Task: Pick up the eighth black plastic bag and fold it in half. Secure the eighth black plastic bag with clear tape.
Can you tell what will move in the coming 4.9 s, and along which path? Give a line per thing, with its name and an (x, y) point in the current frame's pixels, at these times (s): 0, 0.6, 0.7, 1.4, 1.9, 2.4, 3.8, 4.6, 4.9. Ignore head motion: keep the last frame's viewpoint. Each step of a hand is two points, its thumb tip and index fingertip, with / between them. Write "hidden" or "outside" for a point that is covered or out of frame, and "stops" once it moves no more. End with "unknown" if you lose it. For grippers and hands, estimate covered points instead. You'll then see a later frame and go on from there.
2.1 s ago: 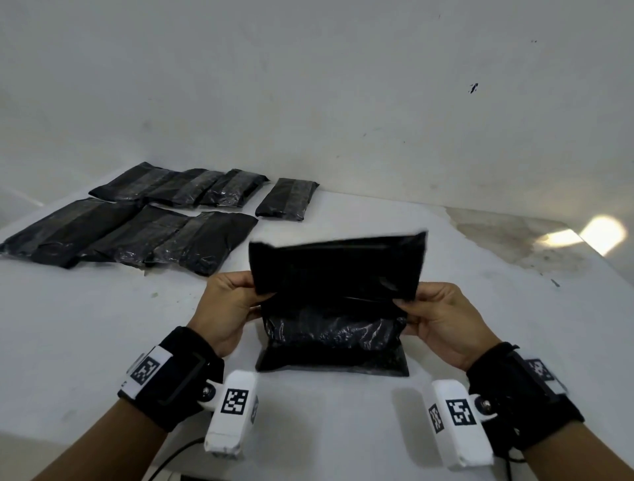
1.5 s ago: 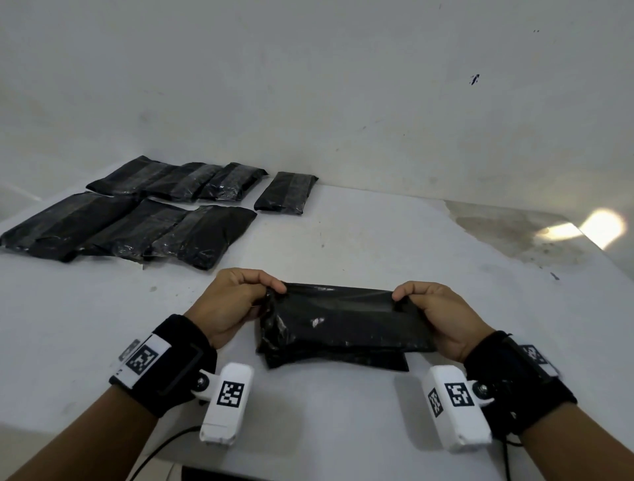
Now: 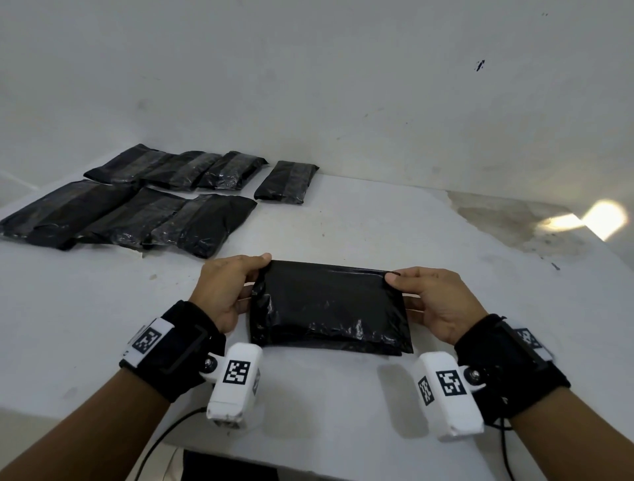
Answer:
black plastic bag: (330, 306) (332, 310) (333, 310) (332, 310) (334, 309) (329, 312) (419, 307) stops
left hand: (273, 256)/(270, 263) (272, 275)/(264, 294) (274, 288)/(264, 304) (264, 332)/(252, 298) (335, 305)/(330, 267) (318, 351)/(303, 269) (437, 308)/(436, 287) (435, 308)/(435, 288) (434, 311)/(446, 289)
right hand: (383, 279)/(387, 279) (391, 279)/(390, 281) (396, 277)/(407, 274) (399, 334)/(411, 309) (341, 306)/(346, 270) (349, 321)/(362, 282) (496, 258)/(491, 253) (516, 256)/(508, 262) (525, 251)/(511, 258)

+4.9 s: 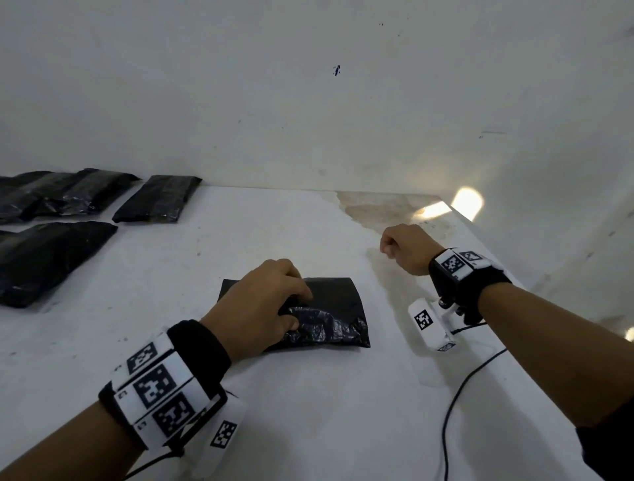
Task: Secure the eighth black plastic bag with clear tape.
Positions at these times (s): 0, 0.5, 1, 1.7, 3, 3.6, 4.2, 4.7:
strip of clear tape: hidden (410, 294) (414, 317) (319, 272) (292, 298) (291, 290) (287, 285) (283, 286)
left hand: (301, 321)/(313, 296) (309, 337)/(308, 327) (329, 381)/(339, 311) (246, 365)/(257, 358) (218, 291)/(223, 296) (215, 282)/(201, 298) (209, 281)/(204, 295) (207, 277)/(198, 299)
right hand: (393, 244)/(385, 251) (411, 234)/(397, 241) (416, 218)/(400, 231) (409, 183)/(396, 184) (363, 296)/(367, 296) (372, 283)/(377, 282) (369, 280)/(377, 286) (375, 285)/(379, 287)

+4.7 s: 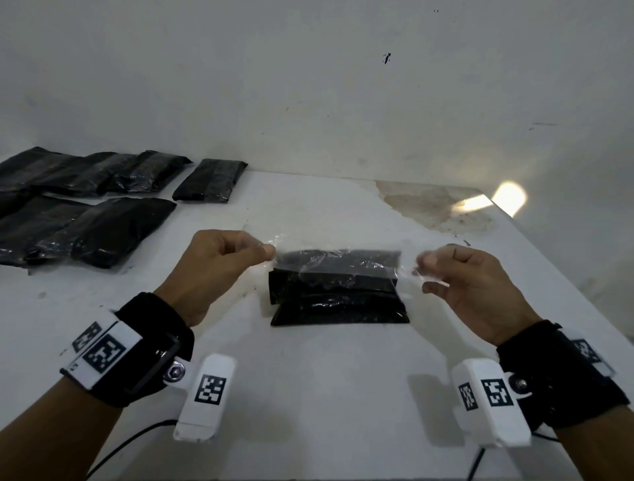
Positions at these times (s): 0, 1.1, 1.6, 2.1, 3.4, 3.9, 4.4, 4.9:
black plastic bag: (338, 290) (338, 290) (341, 302) (339, 301) (333, 278) (321, 275) (329, 278) (337, 283)
strip of clear tape: (340, 260) (336, 278) (353, 306) (351, 302) (346, 238) (366, 258) (375, 278) (372, 288)
left hand: (270, 248)/(262, 267) (262, 198)/(264, 226) (350, 280)/(343, 272) (347, 281)/(338, 273) (279, 266)/(285, 277) (292, 231)/(290, 235) (282, 268)/(298, 256) (322, 314)/(338, 257)
right hand: (429, 262)/(430, 266) (437, 272)/(439, 271) (439, 331)/(442, 324) (409, 306)/(417, 306) (445, 187)/(429, 192) (435, 186)/(429, 189) (447, 168)/(423, 171) (443, 193)/(430, 193)

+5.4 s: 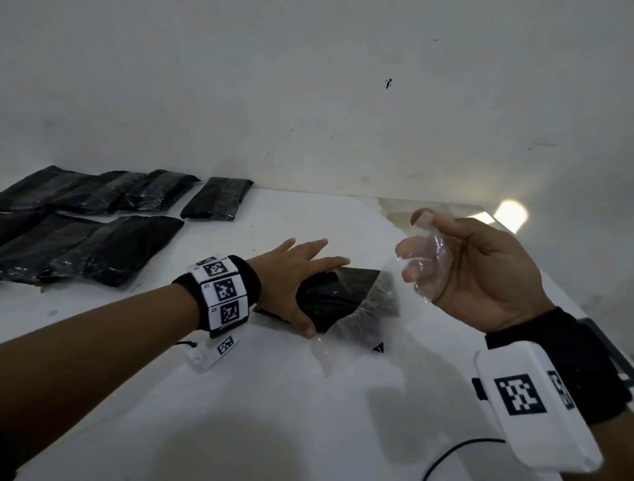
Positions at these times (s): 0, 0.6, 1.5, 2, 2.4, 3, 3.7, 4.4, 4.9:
black plastic bag: (337, 300) (331, 303) (322, 299) (322, 299) (322, 299) (322, 299) (322, 299) (327, 299) (319, 300)
strip of clear tape: (376, 307) (351, 304) (326, 249) (321, 282) (323, 292) (322, 304) (321, 307) (329, 306) (318, 308)
left hand: (316, 332)/(345, 258) (291, 318)/(322, 274) (274, 296)/(280, 286) (250, 262)/(250, 260) (252, 261)/(255, 259) (255, 282)/(258, 282) (264, 280)/(259, 276) (326, 310)/(312, 306) (306, 308)/(296, 303)
right hand: (441, 223)/(426, 225) (408, 216)/(397, 216) (414, 178)/(400, 181) (405, 297)/(408, 303) (395, 313)/(402, 318) (386, 327)/(398, 331) (370, 337)/(385, 342) (337, 307)/(349, 289) (324, 310)/(334, 293)

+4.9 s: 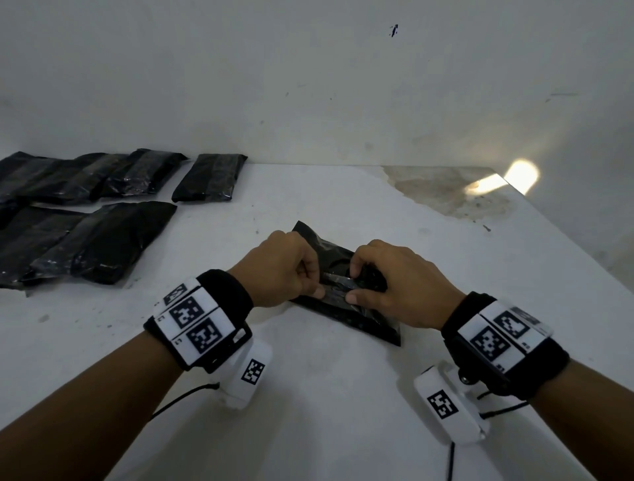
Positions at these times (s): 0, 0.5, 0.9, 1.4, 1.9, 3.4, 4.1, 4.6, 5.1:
black plastic bag: (339, 284) (335, 282) (332, 276) (346, 274) (362, 279) (346, 268) (337, 269) (340, 242) (346, 219)
strip of clear tape: (337, 292) (329, 288) (323, 283) (345, 284) (379, 289) (384, 278) (370, 279) (335, 261) (333, 229)
left hand: (324, 293)/(313, 289) (306, 286)/(298, 281) (315, 295)/(300, 278) (312, 298)/(300, 279) (357, 301)/(367, 231) (354, 308)/(359, 238) (347, 308)/(351, 242) (263, 189)/(244, 179) (256, 219)/(264, 225)
right hand: (345, 294)/(353, 275) (345, 294)/(351, 274) (342, 301)/(336, 292) (389, 316)/(379, 304) (422, 297)/(428, 289) (400, 267)/(408, 266) (388, 258)/(396, 272) (401, 233)/(387, 239) (403, 225)/(387, 223)

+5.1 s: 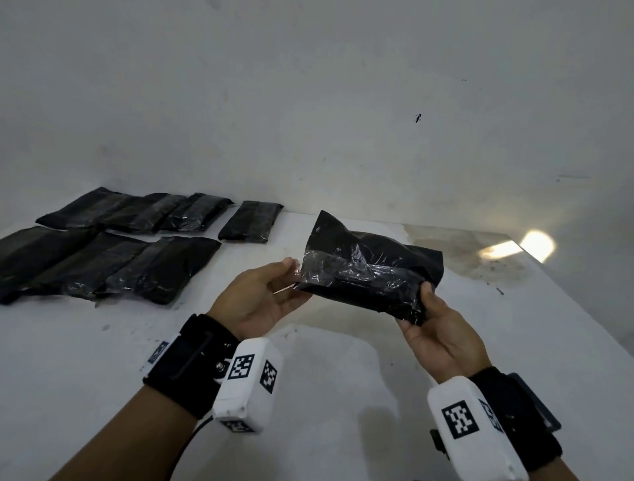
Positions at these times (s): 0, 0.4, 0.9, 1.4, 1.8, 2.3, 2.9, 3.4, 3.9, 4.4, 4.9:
black plastic bag: (369, 270) (368, 267) (373, 273) (352, 287) (343, 332) (345, 337) (342, 328) stops
strip of clear tape: (359, 277) (361, 275) (366, 281) (352, 297) (342, 337) (345, 351) (340, 344) stops
left hand: (293, 262)/(299, 268) (306, 267)/(306, 269) (314, 265)/(325, 278) (299, 283)/(297, 284) (292, 338)/(286, 338) (293, 347)/(283, 345) (357, 372)/(348, 308) (330, 381)/(315, 310) (339, 331)/(319, 282) (320, 324)/(320, 284) (335, 320)/(318, 287)
right hand: (418, 280)/(404, 276) (418, 281)/(402, 276) (421, 283)/(403, 276) (406, 296)/(405, 305) (390, 335)/(397, 342) (396, 348)/(410, 357) (342, 378)/(345, 314) (349, 372)/(350, 317) (342, 333)/(354, 291) (361, 331)/(352, 296) (346, 316)/(349, 296)

